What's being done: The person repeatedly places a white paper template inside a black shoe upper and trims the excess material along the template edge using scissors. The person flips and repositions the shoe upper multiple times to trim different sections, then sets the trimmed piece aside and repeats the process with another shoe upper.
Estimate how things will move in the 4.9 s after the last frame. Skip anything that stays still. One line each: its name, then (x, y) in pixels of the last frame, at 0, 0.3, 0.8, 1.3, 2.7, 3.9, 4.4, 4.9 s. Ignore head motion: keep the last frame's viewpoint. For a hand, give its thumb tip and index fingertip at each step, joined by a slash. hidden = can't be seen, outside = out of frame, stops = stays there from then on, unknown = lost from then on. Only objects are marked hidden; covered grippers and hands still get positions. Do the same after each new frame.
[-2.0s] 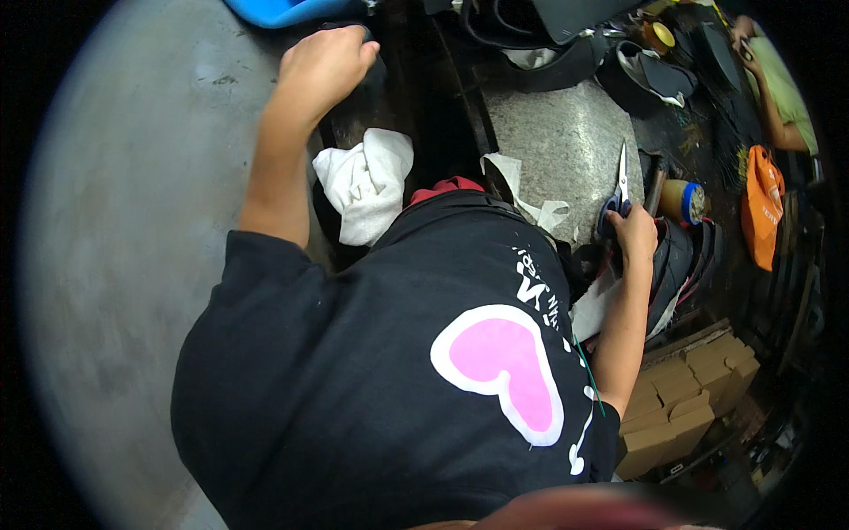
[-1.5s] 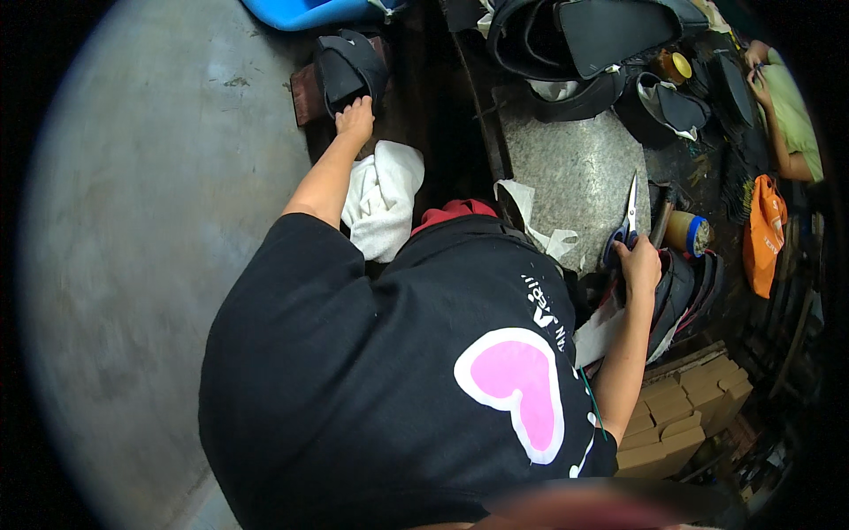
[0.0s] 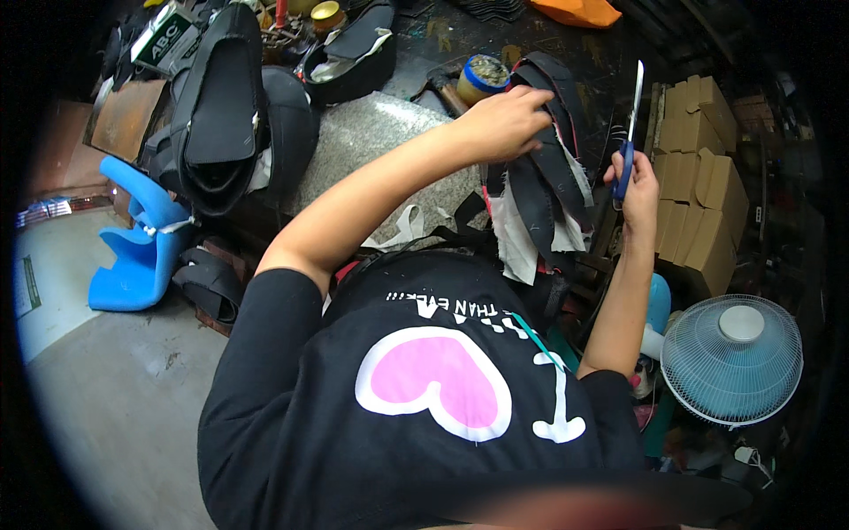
blue-handled scissors: (629, 143) (606, 170) (614, 204) (597, 183) (522, 92) (501, 73) (514, 68) (504, 67)
black shoe upper with red and white lining: (554, 139) (554, 134) (570, 110) (453, 100) (403, 177) (391, 153) (391, 153) (400, 160)
left hand: (534, 146)/(545, 126) (575, 105)/(594, 85) (598, 108)/(611, 81) (439, 82)/(404, 61) (363, 143)/(365, 129) (512, 111)/(507, 102) (446, 126)/(451, 106) (396, 206)/(402, 194)
right hand: (610, 153)/(612, 155) (591, 179)/(590, 183) (598, 204)/(595, 206) (583, 192)/(588, 198) (534, 110)/(546, 97) (503, 91)/(504, 58) (510, 98)/(521, 60) (500, 83)/(495, 54)

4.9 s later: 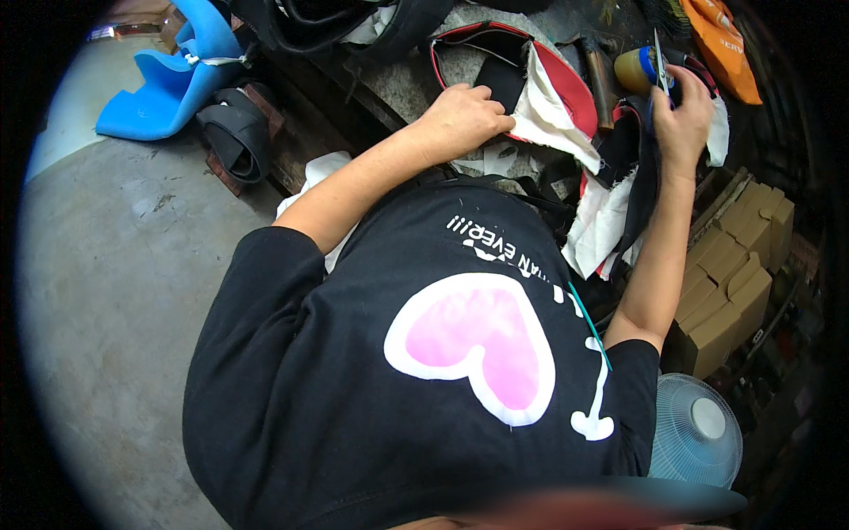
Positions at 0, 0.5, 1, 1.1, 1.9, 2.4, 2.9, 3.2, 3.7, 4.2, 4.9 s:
blue-handled scissors: (662, 76) (662, 94) stops
black shoe upper with red and white lining: (511, 90) (517, 104) (515, 102) (513, 103) (502, 106) (498, 107) (506, 108) (505, 108) (509, 108) (526, 91) (523, 83)
left hand: (491, 133)/(503, 124) (517, 88)/(519, 64) (520, 77)/(532, 61) (519, 78)/(531, 60) (521, 84)/(515, 72) (518, 98)/(525, 86) (517, 104)/(529, 90) (520, 117)/(537, 109) (525, 116)/(531, 107) (513, 75)/(523, 68) (474, 88)/(484, 77)
right hand: (652, 86)/(663, 61) (539, 119)/(535, 109) (601, 103)/(596, 89) (559, 103)/(550, 87) (540, 109)/(532, 95) (542, 112)/(532, 95) (554, 74)/(563, 68) (537, 80)/(549, 72) (540, 82)/(553, 74) (562, 65)/(569, 59) (513, 112)/(506, 97)

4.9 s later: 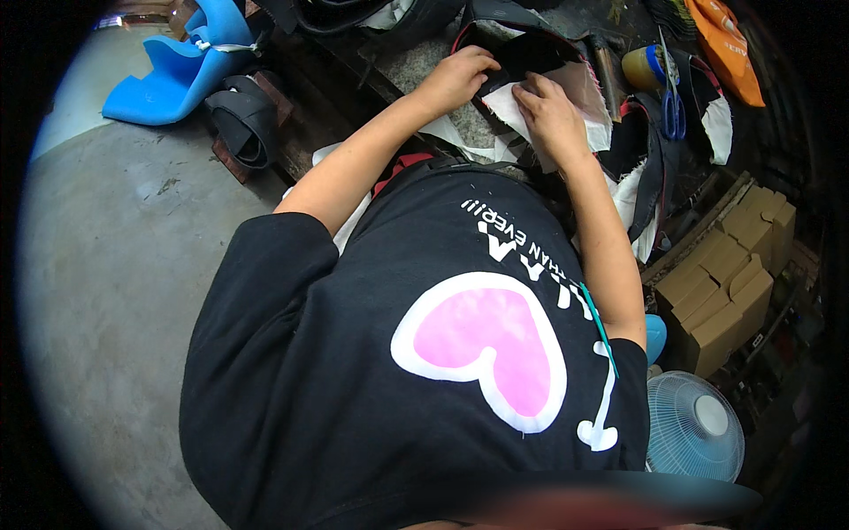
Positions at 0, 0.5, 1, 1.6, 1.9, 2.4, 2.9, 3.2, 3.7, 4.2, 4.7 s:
left hand: (486, 79)/(496, 69) (497, 96)/(498, 85) (500, 92)/(501, 88) (490, 91)/(499, 80) (499, 85)/(504, 79) (491, 96)/(490, 86) (487, 99)/(488, 93) (491, 88)/(488, 82) (493, 87)/(491, 81) (498, 80)/(494, 73) (489, 93)/(485, 83)
right hand: (524, 103)/(517, 88) (521, 102)/(518, 92) (518, 108)/(514, 95) (521, 108)/(519, 94) (522, 108)/(518, 94) (522, 110)/(518, 95) (521, 109)/(517, 94) (516, 104)/(514, 94) (516, 107)/(511, 93) (516, 107)/(509, 90) (517, 113)/(497, 95)

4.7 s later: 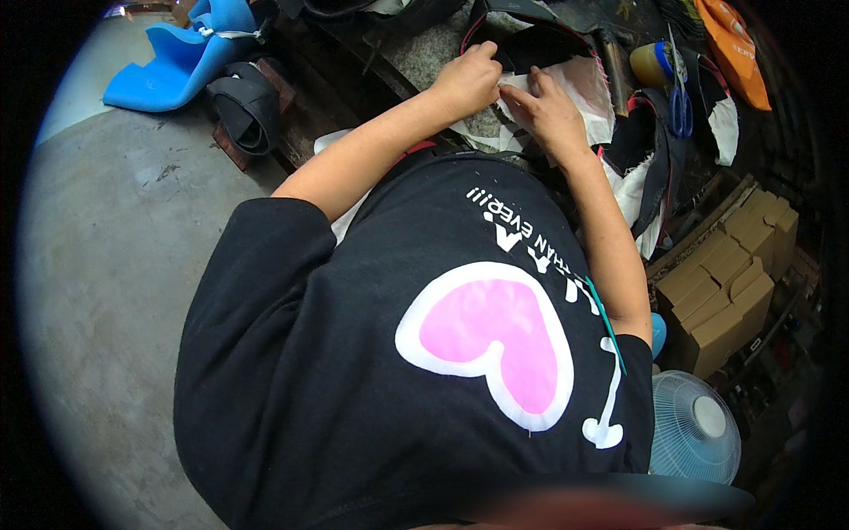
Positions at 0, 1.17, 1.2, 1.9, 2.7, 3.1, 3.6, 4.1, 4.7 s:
black shoe upper with red and white lining: (537, 69) (536, 69) (536, 70) (533, 70) (533, 70) (528, 68) (538, 71) (550, 61) (565, 79)
left hand: (495, 83)/(492, 73) (494, 73)/(490, 67) (494, 72)/(490, 66) (494, 88)/(497, 71) (476, 108)/(495, 87) (496, 111)/(500, 95) (522, 127)/(530, 90) (548, 116)/(579, 118) (524, 54)/(562, 16)
right hand: (523, 103)/(504, 85) (515, 101)/(495, 81) (515, 102)/(494, 82) (526, 99)/(520, 70) (521, 101)/(506, 76) (539, 92)/(536, 77) (580, 48)/(593, 54) (615, 45)/(603, 33) (620, 89)/(622, 55)

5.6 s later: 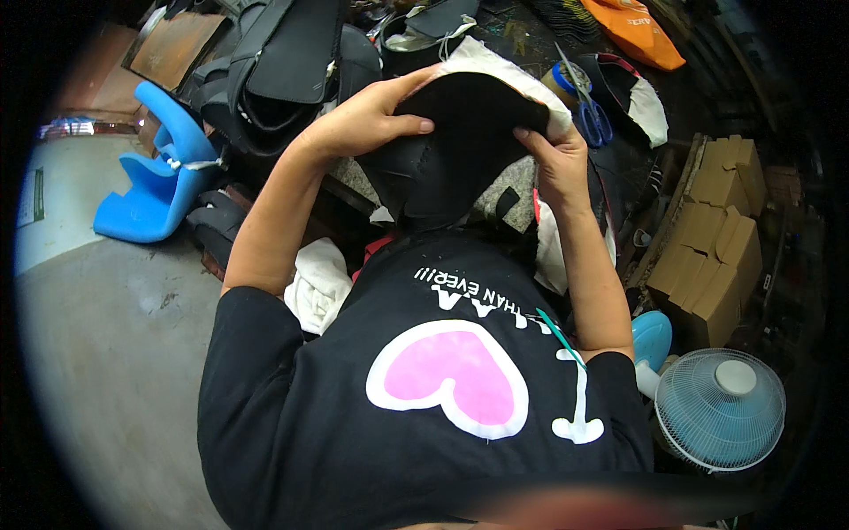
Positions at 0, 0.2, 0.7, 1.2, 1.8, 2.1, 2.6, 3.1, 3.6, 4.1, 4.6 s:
blue-handled scissors: (585, 101) (585, 101) (582, 100) (575, 144) (547, 146) (550, 156) (540, 161) (550, 161) (558, 180) (558, 188) (550, 208)
black shoe upper with red and white lining: (454, 139) (454, 139) (446, 137) (432, 108) (426, 114) (422, 127) (418, 127) (423, 146) (413, 163) (402, 173) (398, 200)
left hand: (432, 129)/(444, 71) (436, 119)/(444, 66) (424, 108)/(434, 75) (381, 86)/(395, 37) (375, 100)/(394, 51) (365, 108)/(390, 55) (363, 112)/(389, 63) (371, 122)/(399, 80) (374, 145)/(414, 105) (378, 155)/(421, 118) (390, 181)/(426, 140)
right hand: (519, 132)/(523, 102) (527, 124)/(527, 103) (593, 131)/(603, 119) (561, 179)/(568, 147) (534, 191)/(538, 154) (565, 211)/(527, 167) (532, 210)/(533, 176) (547, 221)/(537, 180) (563, 237)/(554, 181) (564, 252)/(566, 197) (552, 260)/(563, 215)

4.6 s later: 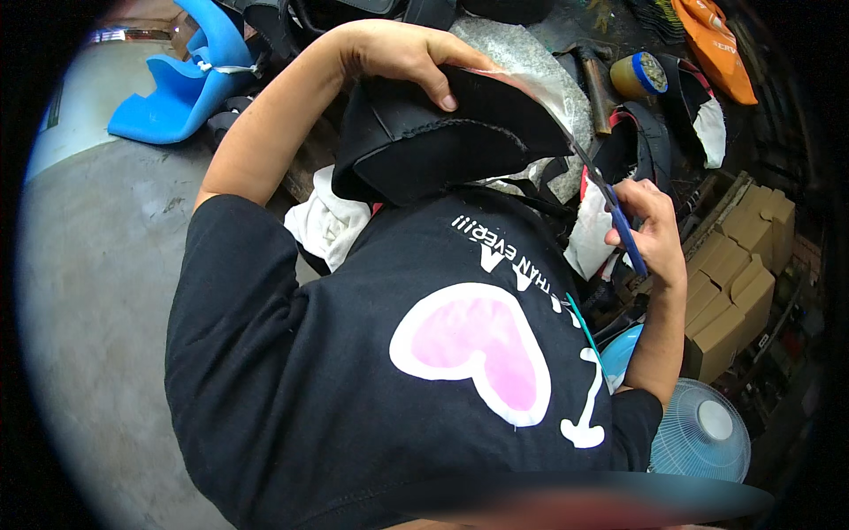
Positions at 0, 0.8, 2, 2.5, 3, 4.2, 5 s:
blue-handled scissors: (605, 189) (599, 204) (651, 97) (657, 95) (662, 101) (644, 101) (624, 105)
black shoe upper with red and white lining: (448, 135) (439, 145) (523, 102) (493, 105) (292, 218) (233, 177) hidden
left hand: (446, 113)/(493, 81) (451, 132)/(502, 125) (518, 68)/(513, 37) (544, 218)/(560, 180) (330, 172)/(317, 162) (420, 80)/(427, 57) (504, 119)/(515, 100)
right hand: (595, 243)/(614, 201) (587, 247)/(614, 221) (651, 115)/(667, 122) (652, 115)/(667, 120) (657, 115)/(669, 117) (650, 125)/(665, 124) (680, 131)/(689, 120)

